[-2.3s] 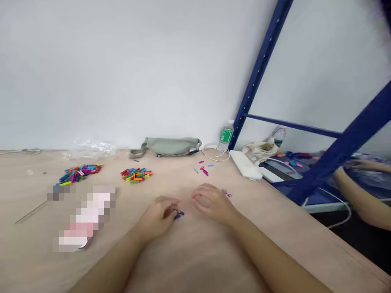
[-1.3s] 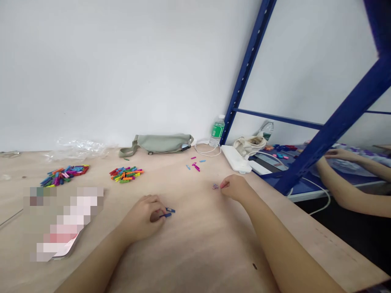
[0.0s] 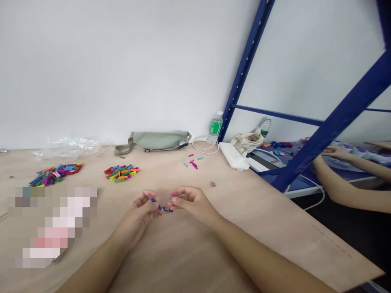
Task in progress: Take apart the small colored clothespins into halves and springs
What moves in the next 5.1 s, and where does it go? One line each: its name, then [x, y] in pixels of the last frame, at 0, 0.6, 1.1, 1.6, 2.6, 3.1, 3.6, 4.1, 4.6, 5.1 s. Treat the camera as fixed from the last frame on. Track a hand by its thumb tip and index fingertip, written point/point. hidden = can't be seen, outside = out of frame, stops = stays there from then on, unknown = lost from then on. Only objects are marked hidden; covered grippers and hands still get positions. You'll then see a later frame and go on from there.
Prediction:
dark blue clothespin half: [156, 203] [162, 203] [163, 203] [164, 202] [165, 203] [165, 203] [166, 203] stops
small metal spring: [170, 199] [172, 197] [174, 196] [170, 201] [167, 204] [167, 206] hidden hidden hidden [170, 206]
left hand: [158, 202]/[156, 195] [162, 204]/[161, 190] [162, 205]/[161, 192] [164, 208]/[164, 194] [168, 210]/[169, 198] [167, 210]/[169, 202] [166, 206]/[170, 203] stops
right hand: [174, 197]/[170, 194] [174, 200]/[173, 194] [177, 196]/[176, 192] [172, 201]/[170, 197] [170, 202]/[167, 199] [170, 207]/[173, 200] [171, 208]/[171, 203] [171, 207]/[169, 208] stops

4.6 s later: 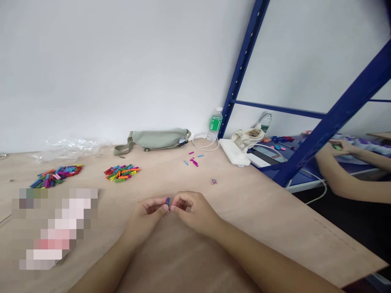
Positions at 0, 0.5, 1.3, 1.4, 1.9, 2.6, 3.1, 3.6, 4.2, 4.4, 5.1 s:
right hand: [173, 207]/[172, 211] [173, 204]/[172, 208] [175, 203]/[174, 208] [175, 203]/[174, 208] [175, 202]/[174, 208] [176, 202]/[175, 207] [175, 204]/[175, 209] [175, 204]/[176, 209] [174, 203]/[172, 207] [174, 204]/[173, 207] [174, 205]/[168, 197]

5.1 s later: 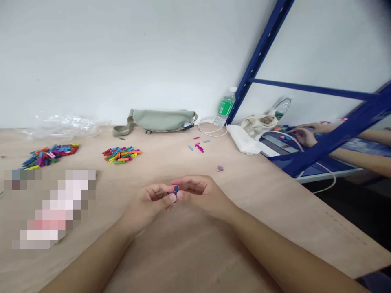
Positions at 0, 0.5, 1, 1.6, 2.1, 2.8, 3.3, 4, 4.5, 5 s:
dark blue clothespin half: [176, 190] [177, 193] [175, 191] [165, 188] [166, 183] [165, 182] [169, 183] [171, 186] stops
dark blue clothespin half: hidden hidden hidden [174, 194] [172, 192] [185, 174] [183, 177] [174, 191] [176, 188] [173, 191]
left hand: [175, 196]/[176, 193] [176, 199]/[176, 196] [174, 195]/[178, 191] [165, 187]/[169, 181] [164, 181]/[170, 170] [164, 180]/[168, 173] [167, 185]/[171, 176] [170, 189]/[174, 180] [169, 188]/[174, 183] [168, 190]/[170, 180]
right hand: [181, 193]/[173, 183] [180, 196]/[172, 183] [178, 194]/[172, 185] [182, 183]/[176, 175] [177, 191]/[173, 189] [182, 181]/[180, 165] [184, 182]/[177, 176] [181, 191]/[175, 184] [181, 191]/[177, 185] [181, 192]/[176, 187]

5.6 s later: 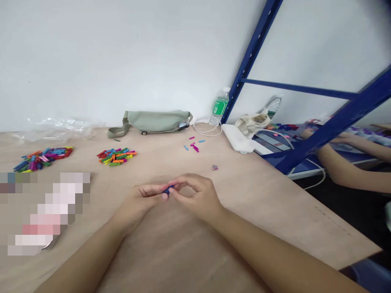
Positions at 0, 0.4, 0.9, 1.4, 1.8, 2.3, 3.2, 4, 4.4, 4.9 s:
dark blue clothespin half: [167, 190] [168, 188] [166, 187] [165, 183] [167, 182] [165, 181] [165, 181] [167, 185] [165, 185] [169, 194]
dark blue clothespin half: [169, 190] [169, 187] [168, 187] [168, 181] [169, 182] [168, 181] [168, 180] [168, 185] [167, 185] [171, 193]
left hand: [168, 196]/[172, 186] [168, 192]/[172, 190] [166, 190]/[170, 186] [164, 186]/[166, 182] [166, 186]/[169, 181] [165, 186]/[167, 184] [164, 185]/[166, 183] [164, 190]/[166, 187] [164, 191]/[165, 188] [165, 198]/[168, 193]
right hand: [174, 188]/[170, 184] [172, 187]/[168, 184] [172, 187]/[169, 184] [170, 186]/[168, 187] [170, 185]/[168, 190] [170, 184]/[169, 190] [170, 184]/[170, 189] [172, 191]/[170, 195] [170, 191]/[168, 195] [173, 197]/[178, 200]

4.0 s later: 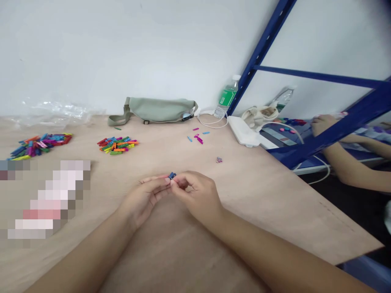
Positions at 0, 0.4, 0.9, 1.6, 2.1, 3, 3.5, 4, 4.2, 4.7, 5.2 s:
dark blue clothespin half: [172, 175] [170, 176] [174, 184] [173, 187] [174, 187] [173, 189] [174, 186] stops
dark blue clothespin half: [173, 176] [172, 176] [176, 184] [176, 186] [176, 187] [175, 190] [176, 187] stops
left hand: [169, 180]/[171, 177] [168, 181]/[170, 178] [170, 188]/[172, 183] [172, 193]/[176, 186] [172, 195]/[184, 186] [169, 193]/[181, 187] [171, 190]/[175, 189] [169, 191]/[176, 186] [169, 189]/[176, 183] [171, 189]/[175, 188] [169, 189]/[176, 182]
right hand: [177, 182]/[175, 186] [175, 182]/[172, 186] [179, 188]/[183, 191] [181, 189]/[177, 193] [181, 190]/[181, 189] [179, 190]/[172, 193] [180, 189]/[171, 188] [181, 188]/[173, 189] [181, 188]/[173, 185] [182, 188]/[173, 186] [182, 184]/[173, 185]

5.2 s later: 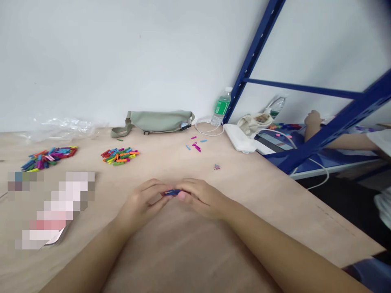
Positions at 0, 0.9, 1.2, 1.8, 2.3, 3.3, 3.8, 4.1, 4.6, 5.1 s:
dark blue clothespin half: [172, 192] [140, 173] [125, 164] stops
dark blue clothespin half: [173, 194] [141, 175] [126, 166] stops
small metal spring: [174, 192] [141, 174] hidden hidden hidden hidden hidden hidden hidden hidden
magenta clothespin half: [199, 149] [199, 149] [199, 149] [199, 149] [199, 148] [167, 193] stops
magenta clothespin half: [197, 146] [197, 146] [197, 146] [197, 146] [197, 147] [170, 188] [170, 188] [170, 188] [172, 189] [164, 181]
small metal spring: hidden hidden hidden hidden hidden [216, 168] [176, 168] [175, 177] [174, 180] [176, 174]
left hand: [168, 197]/[174, 190] [138, 176]/[142, 171] [127, 168]/[127, 156] [147, 180]/[150, 181] [146, 179]/[148, 182] [145, 181]/[148, 181] [162, 199]/[174, 196] [165, 202]/[173, 192] [164, 198]/[172, 189] [163, 184]/[166, 178]
right hand: [180, 192]/[171, 193] [189, 185]/[192, 189] [191, 184]/[192, 186] [205, 155]/[204, 145] [204, 149]/[204, 147] [217, 170]/[213, 169] [178, 167]/[178, 165] [177, 177]/[178, 173] [176, 180]/[177, 175] [178, 175]/[177, 171]

